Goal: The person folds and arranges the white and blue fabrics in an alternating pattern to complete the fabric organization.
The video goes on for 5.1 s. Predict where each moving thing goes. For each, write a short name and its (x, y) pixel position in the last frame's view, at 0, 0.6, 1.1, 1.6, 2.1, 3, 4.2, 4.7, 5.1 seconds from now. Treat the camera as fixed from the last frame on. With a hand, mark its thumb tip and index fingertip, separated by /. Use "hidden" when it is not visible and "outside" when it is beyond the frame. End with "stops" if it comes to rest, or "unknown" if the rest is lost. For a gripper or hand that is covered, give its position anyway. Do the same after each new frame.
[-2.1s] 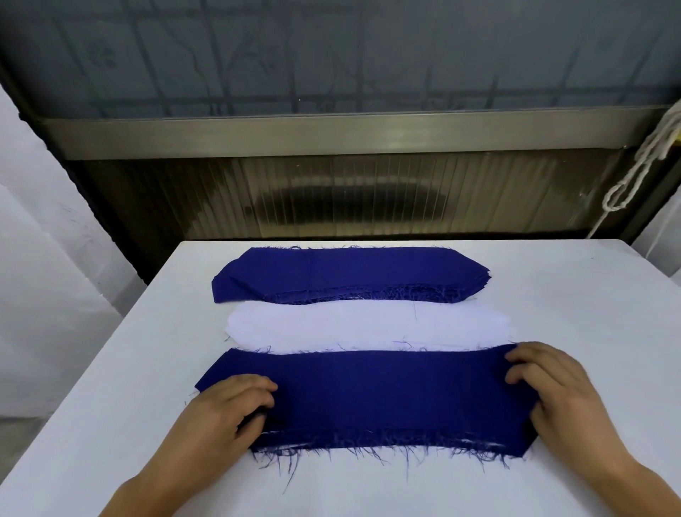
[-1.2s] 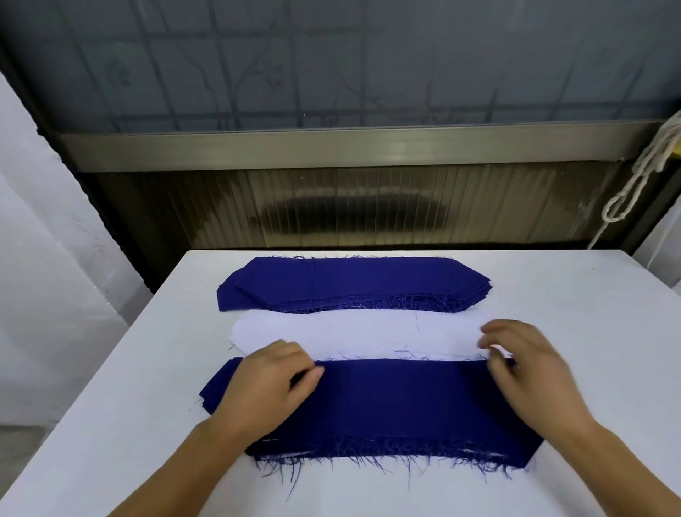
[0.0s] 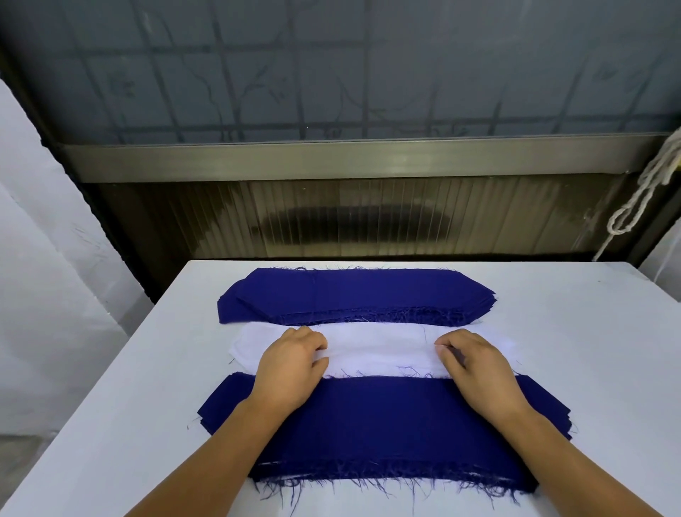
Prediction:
white fabric piece: (377, 348) (377, 384) (382, 390) (382, 414) (380, 415) (380, 415) (380, 415) (380, 415) hidden
white fabric piece: hidden (375, 347) (375, 347) (375, 347) (375, 347) (375, 347) (374, 345) (376, 355) (381, 413)
left hand: (323, 353)/(324, 349) (271, 370)/(280, 372) (272, 400)/(281, 396) (273, 435)/(288, 429) (329, 375)/(323, 386) (341, 364)/(334, 337) (305, 349)/(311, 344) (281, 360)/(293, 354) (292, 426)/(302, 419)
right hand: (441, 348)/(437, 353) (486, 366)/(481, 374) (508, 400)/(488, 398) (503, 435)/(484, 431) (433, 379)/(430, 381) (428, 367)/(426, 349) (446, 343)/(440, 349) (473, 362)/(463, 361) (478, 429)/(467, 423)

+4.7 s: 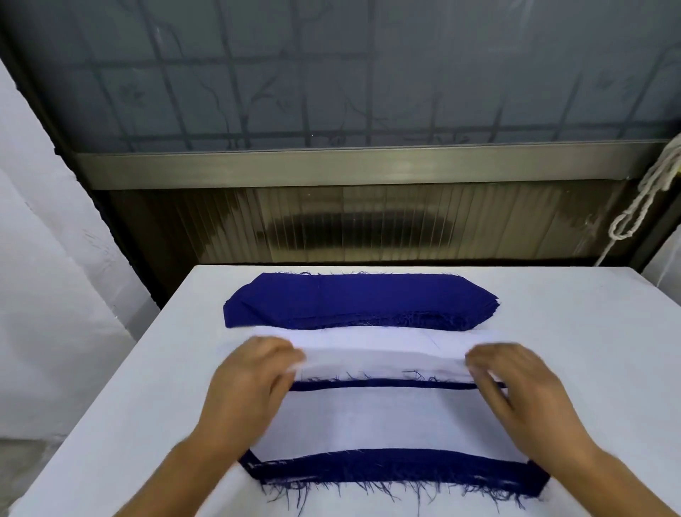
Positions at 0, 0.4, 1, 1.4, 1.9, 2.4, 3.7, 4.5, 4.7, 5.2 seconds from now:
white fabric piece: (381, 359) (386, 416) stops
left hand: (287, 364)/(299, 358) (299, 430)/(308, 422) (312, 443)/(313, 433) (344, 415)/(349, 409) (285, 407)/(296, 396) (343, 341)/(346, 339) (313, 332)/(321, 332) (323, 333)/(324, 320) (337, 329)/(329, 316) (328, 324)/(330, 320)
right hand: (477, 366)/(467, 366) (482, 434)/(471, 427) (482, 436)/(476, 426) (433, 415)/(418, 404) (508, 412)/(494, 398) (424, 345)/(418, 340) (435, 324)/(432, 320) (428, 314)/(426, 315) (427, 318)/(428, 318) (427, 317)/(422, 318)

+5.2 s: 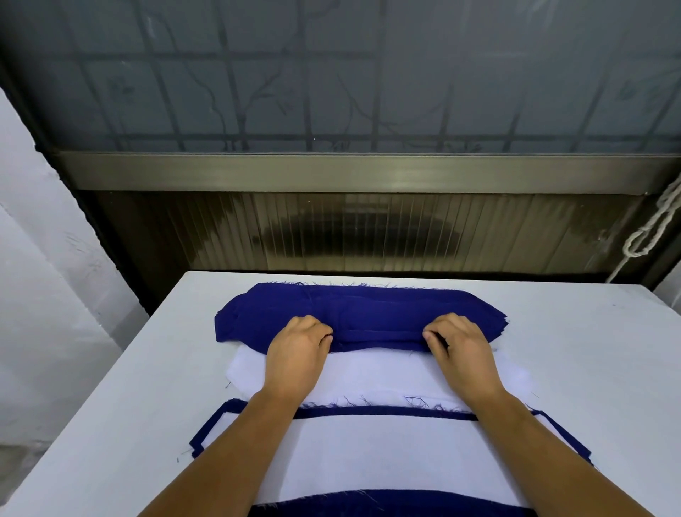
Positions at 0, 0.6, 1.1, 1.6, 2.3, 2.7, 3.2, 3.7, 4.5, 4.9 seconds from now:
blue fabric piece: (372, 321) (369, 307) (381, 440) (387, 409) (391, 451) stops
left hand: (326, 341)/(329, 337) (293, 322)/(301, 306) (266, 415)/(283, 417) (241, 433)/(273, 415) (264, 468)/(277, 452) (266, 473)/(275, 459) (353, 431)/(336, 440) (298, 410)/(284, 426) (338, 376)/(339, 358) (324, 348)/(319, 320)
right hand: (432, 336)/(427, 337) (450, 320)/(441, 311) (480, 426)/(481, 433) (515, 433)/(504, 426) (510, 484)/(497, 479) (508, 487)/(497, 483) (428, 434)/(431, 437) (472, 418)/(485, 434) (434, 381)/(434, 373) (438, 347)/(436, 326)

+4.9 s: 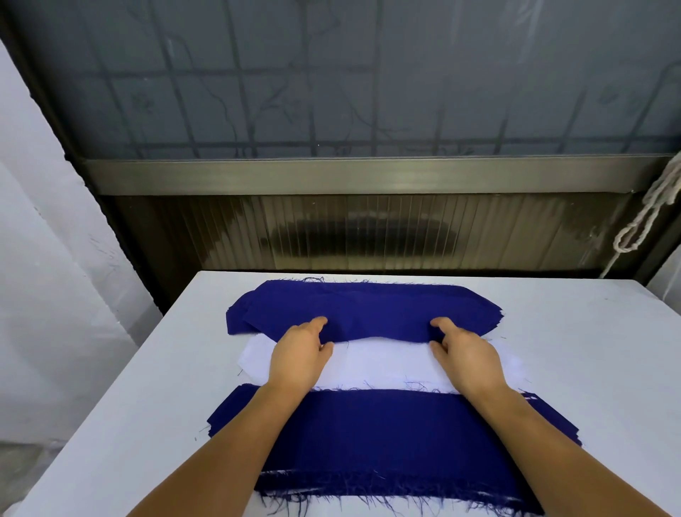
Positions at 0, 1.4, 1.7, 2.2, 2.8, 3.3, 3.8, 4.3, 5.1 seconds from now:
blue fabric piece: (371, 311) (374, 422) (378, 368) (387, 423) (393, 427) (393, 438) (399, 442) (391, 449) (391, 449)
left hand: (328, 338)/(324, 313) (279, 385)/(284, 389) (287, 347)/(293, 347) (291, 438)/(300, 432) (304, 447)/(313, 436) (305, 457)/(316, 440) (312, 472)/(315, 446) (377, 375)/(373, 358) (350, 381)/(349, 361)
right hand: (436, 337)/(433, 318) (464, 407)/(470, 421) (471, 355)/(464, 346) (498, 442)/(490, 439) (520, 452)/(511, 451) (523, 456)/(517, 459) (521, 464)/(523, 467) (403, 373)/(404, 377) (425, 373)/(431, 376)

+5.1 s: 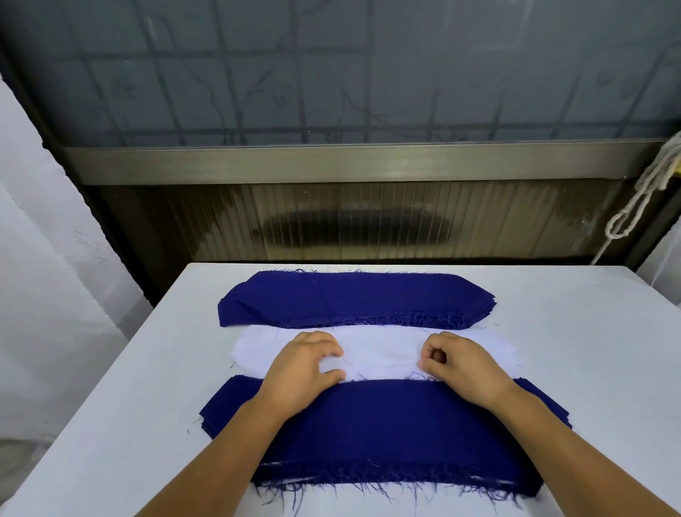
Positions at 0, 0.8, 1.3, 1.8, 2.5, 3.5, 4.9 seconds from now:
white fabric piece: (377, 353) (379, 352) (373, 355) (383, 365) (386, 414) stops
left hand: (345, 370)/(344, 350) (337, 359)/(332, 365) (291, 350)/(299, 345) (284, 352)/(294, 350) (290, 436)/(304, 428) (346, 362)/(349, 361) (354, 369)/(342, 362)
right hand: (420, 361)/(426, 365) (440, 360)/(433, 356) (456, 348)/(445, 346) (486, 349)/(480, 357) (511, 432)/(489, 433) (438, 371)/(431, 374) (436, 362)/(429, 366)

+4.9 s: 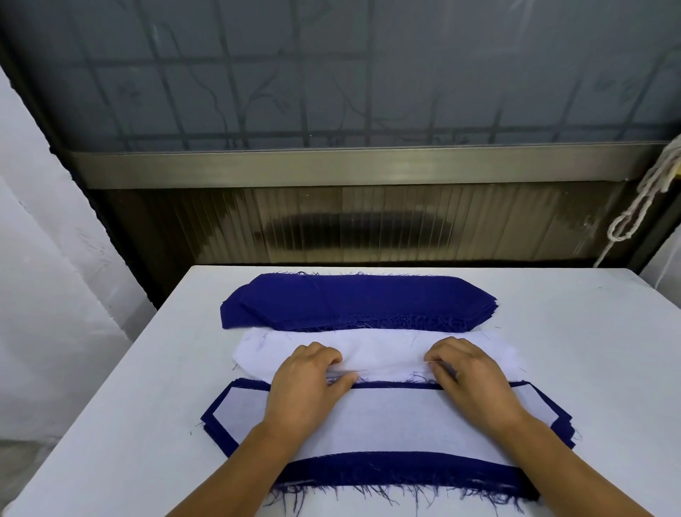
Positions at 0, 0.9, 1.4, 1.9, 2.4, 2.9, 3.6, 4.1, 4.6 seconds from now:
white fabric piece: (380, 356) (380, 363) (377, 371) (383, 416) stops
left hand: (354, 371)/(342, 365) (289, 362)/(303, 346) (279, 354)/(281, 372) (278, 429)/(291, 426) (277, 434)/(295, 426) (320, 411)/(321, 406) (329, 363)/(331, 357) (320, 320)/(322, 301) (318, 320)/(321, 298)
right hand: (436, 365)/(429, 368) (468, 355)/(457, 352) (472, 351)/(468, 355) (494, 426)/(477, 426) (500, 437)/(489, 434) (459, 399)/(444, 391) (453, 357)/(447, 358) (433, 322)/(428, 305) (428, 315)/(423, 294)

